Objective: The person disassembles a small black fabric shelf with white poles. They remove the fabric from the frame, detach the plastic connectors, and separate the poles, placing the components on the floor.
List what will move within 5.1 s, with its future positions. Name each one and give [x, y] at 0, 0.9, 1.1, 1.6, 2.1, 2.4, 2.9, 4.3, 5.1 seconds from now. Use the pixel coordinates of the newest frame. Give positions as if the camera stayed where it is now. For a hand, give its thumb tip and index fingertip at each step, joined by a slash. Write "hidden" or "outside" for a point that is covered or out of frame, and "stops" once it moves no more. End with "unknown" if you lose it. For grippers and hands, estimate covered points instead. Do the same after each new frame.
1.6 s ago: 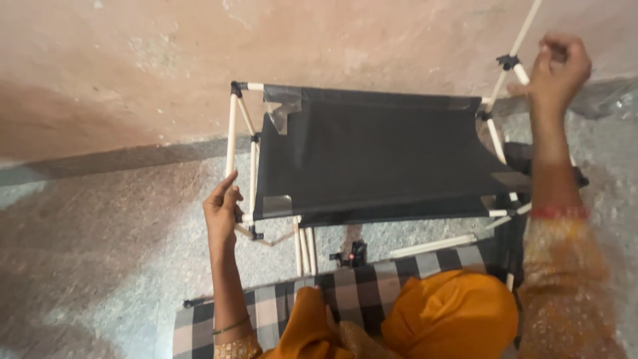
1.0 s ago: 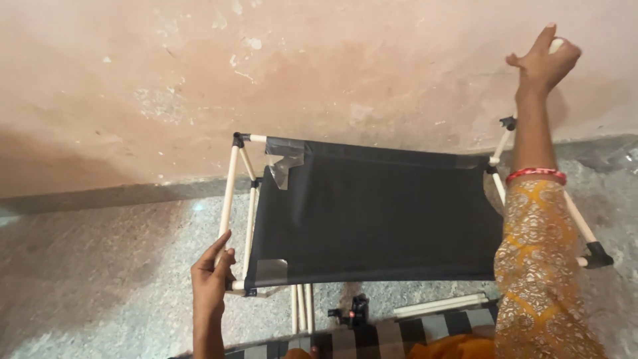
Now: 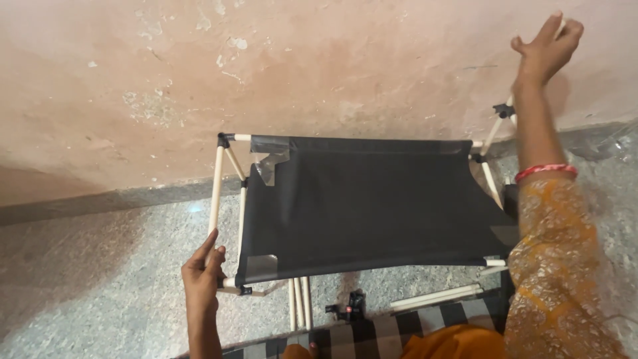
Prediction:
white pole side frame with black connectors: [226, 219] [228, 218] [227, 218] [227, 218] [229, 218] [227, 215] [233, 208] [235, 206] [230, 200]
short white pole: [533, 65] [534, 68] [535, 70] [536, 74] [535, 84] [521, 60] [355, 340] [306, 290] [302, 290]
left hand: [222, 250]/[214, 233] [223, 248]/[215, 232] [224, 249]/[216, 233] [226, 248]/[218, 232] [228, 250]/[219, 232] [226, 245]/[218, 229] [234, 231]/[228, 215] [244, 230]/[237, 213] [229, 246]/[217, 221]
right hand: [560, 16]/[557, 23] [546, 37]/[545, 32] [567, 29]/[545, 40] [582, 13]/[560, 41] [593, 15]/[572, 30] [570, 17]/[561, 13] [353, 342]/[347, 336] [303, 314]/[299, 309] [282, 271]/[273, 260]

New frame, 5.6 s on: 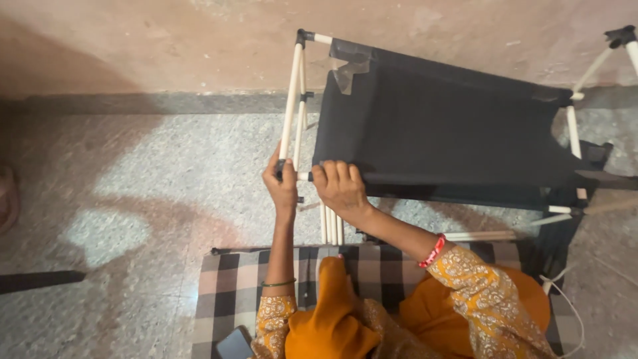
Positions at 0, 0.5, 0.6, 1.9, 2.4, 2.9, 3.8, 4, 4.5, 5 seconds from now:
black fabric shelf panel with two poles: [449, 122] [448, 131] [446, 126] [438, 127] [438, 127] [435, 123] [443, 131] [444, 128] [461, 134] [443, 136]
white pole side frame with black connectors: [294, 120] [300, 124] [300, 121] [302, 120] [298, 119] [293, 123] [291, 116] [292, 116] [306, 125] [303, 126]
left hand: [289, 161]/[283, 141] [287, 165]/[282, 141] [286, 164]/[281, 140] [286, 161]/[291, 164] [286, 160]/[292, 162] [285, 161]/[292, 164] [288, 167]/[295, 169] [294, 167]/[300, 168] [315, 62]/[305, 29] [314, 60]/[307, 32]
right hand: [319, 170]/[322, 169] [316, 175]/[328, 174] [318, 177]/[325, 172] outside [633, 129]/outside [355, 59]/[359, 51] [312, 43]/[307, 23] [315, 43]/[324, 36] [332, 51]/[340, 46] [338, 69]/[342, 47]

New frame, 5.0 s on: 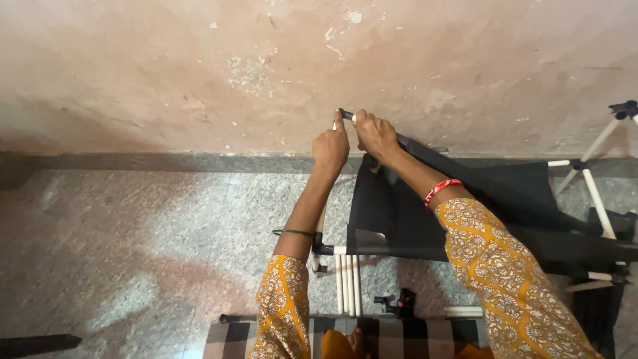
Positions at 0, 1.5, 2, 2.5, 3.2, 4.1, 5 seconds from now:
black fabric shelf panel with two poles: [464, 209] [453, 229] [457, 233] [457, 228] [465, 233] [473, 238] [468, 233]
white pole side frame with black connectors: [325, 191] [315, 186] [315, 183] [323, 184] [308, 188] [310, 176] [315, 122]
short white pole: hidden hidden hidden hidden [342, 283] [303, 257] [276, 175]
left hand: [340, 133]/[334, 110] [317, 228]/[322, 204] [315, 227]/[320, 202] [320, 229]/[326, 202] [280, 213]/[286, 194] [247, 184]/[268, 172] [257, 130]/[240, 124]
right hand: [361, 142]/[365, 124] [335, 256]/[347, 254] [331, 249]/[345, 240] [332, 252]/[335, 258] [339, 247]/[346, 247] [364, 246]/[357, 238] [359, 249]/[353, 242]

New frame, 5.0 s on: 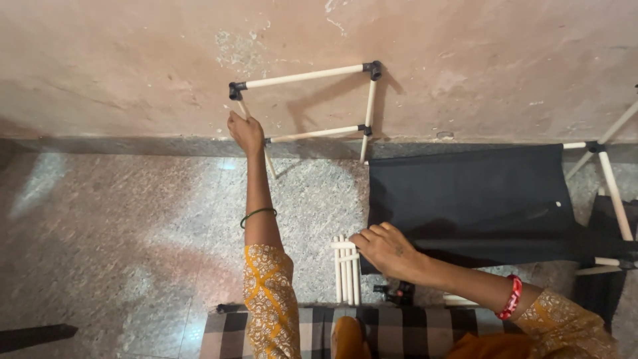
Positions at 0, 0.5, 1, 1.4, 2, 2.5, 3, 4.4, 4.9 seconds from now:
black fabric shelf panel with two poles: [478, 229] [483, 239] [481, 238] [505, 245] [440, 223] [436, 239] [472, 222] [485, 197] [577, 209]
white pole side frame with black connectors: [311, 106] [326, 104] stops
left hand: [248, 115]/[230, 110] [351, 218]/[352, 189] [371, 240]/[366, 227] [394, 252]/[383, 236] [344, 228]/[327, 222] [341, 252]/[329, 245] [347, 263]/[333, 254] [396, 281]/[395, 270] [454, 301]/[456, 280]
right hand: [362, 247]/[356, 240] [358, 248]/[361, 233] outside outside outside outside [453, 268]/[443, 251] [494, 282]/[493, 274] [503, 297]/[501, 282]

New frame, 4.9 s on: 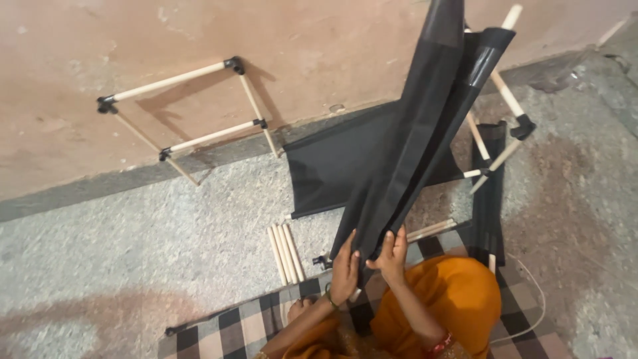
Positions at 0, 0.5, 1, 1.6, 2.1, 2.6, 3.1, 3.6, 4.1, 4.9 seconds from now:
black fabric shelf panel with two poles: [414, 140] [549, 151] [510, 164] [486, 178] [485, 199] stops
white pole side frame with black connectors: [194, 112] [194, 112] [194, 112] [194, 112] [194, 112] [162, 133] [164, 132] [194, 176] [206, 200] [210, 205]
left hand: [355, 252]/[352, 233] [391, 300]/[399, 273] [379, 297]/[378, 261] [371, 298]/[371, 261] [304, 231]/[294, 211] [191, 122]/[178, 94] [177, 98]/[175, 97] [188, 122]/[187, 131] [208, 154]/[206, 148] [207, 166]/[209, 157]
right hand: [389, 232]/[387, 221] [466, 231]/[501, 219] [502, 191]/[517, 180] [467, 204]/[496, 184] [507, 142]/[527, 132] [460, 172]/[479, 158] [398, 219]/[399, 205] [361, 246]/[355, 234] [332, 265]/[327, 256] [281, 268]/[275, 253]

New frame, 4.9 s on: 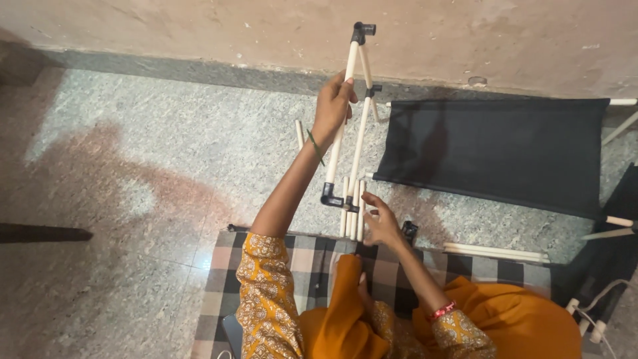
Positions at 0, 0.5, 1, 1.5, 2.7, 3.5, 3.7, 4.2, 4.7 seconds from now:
white pole side frame with black connectors: [351, 128] [362, 115] [373, 101] [392, 87] [395, 87] [396, 88] [391, 88] [379, 100] [385, 104]
short white pole: [300, 138] [313, 145] [320, 149] [355, 200] [361, 201] [359, 200] [355, 198] [350, 198] [339, 199]
left hand: [350, 81]/[351, 71] [326, 97]/[321, 90] [311, 169]/[310, 168] [350, 213]/[349, 203] [358, 218]/[358, 207] [356, 215]/[356, 203] [353, 210]/[352, 200] [354, 206]/[353, 197] [342, 184]/[342, 161]
right hand: [363, 213]/[363, 196] [355, 200]/[354, 191] [369, 190]/[365, 180] [379, 165]/[374, 157] [378, 163]/[373, 157] [378, 163]/[374, 156] [374, 166]/[370, 160] [354, 185]/[350, 177] [357, 184]/[352, 178]

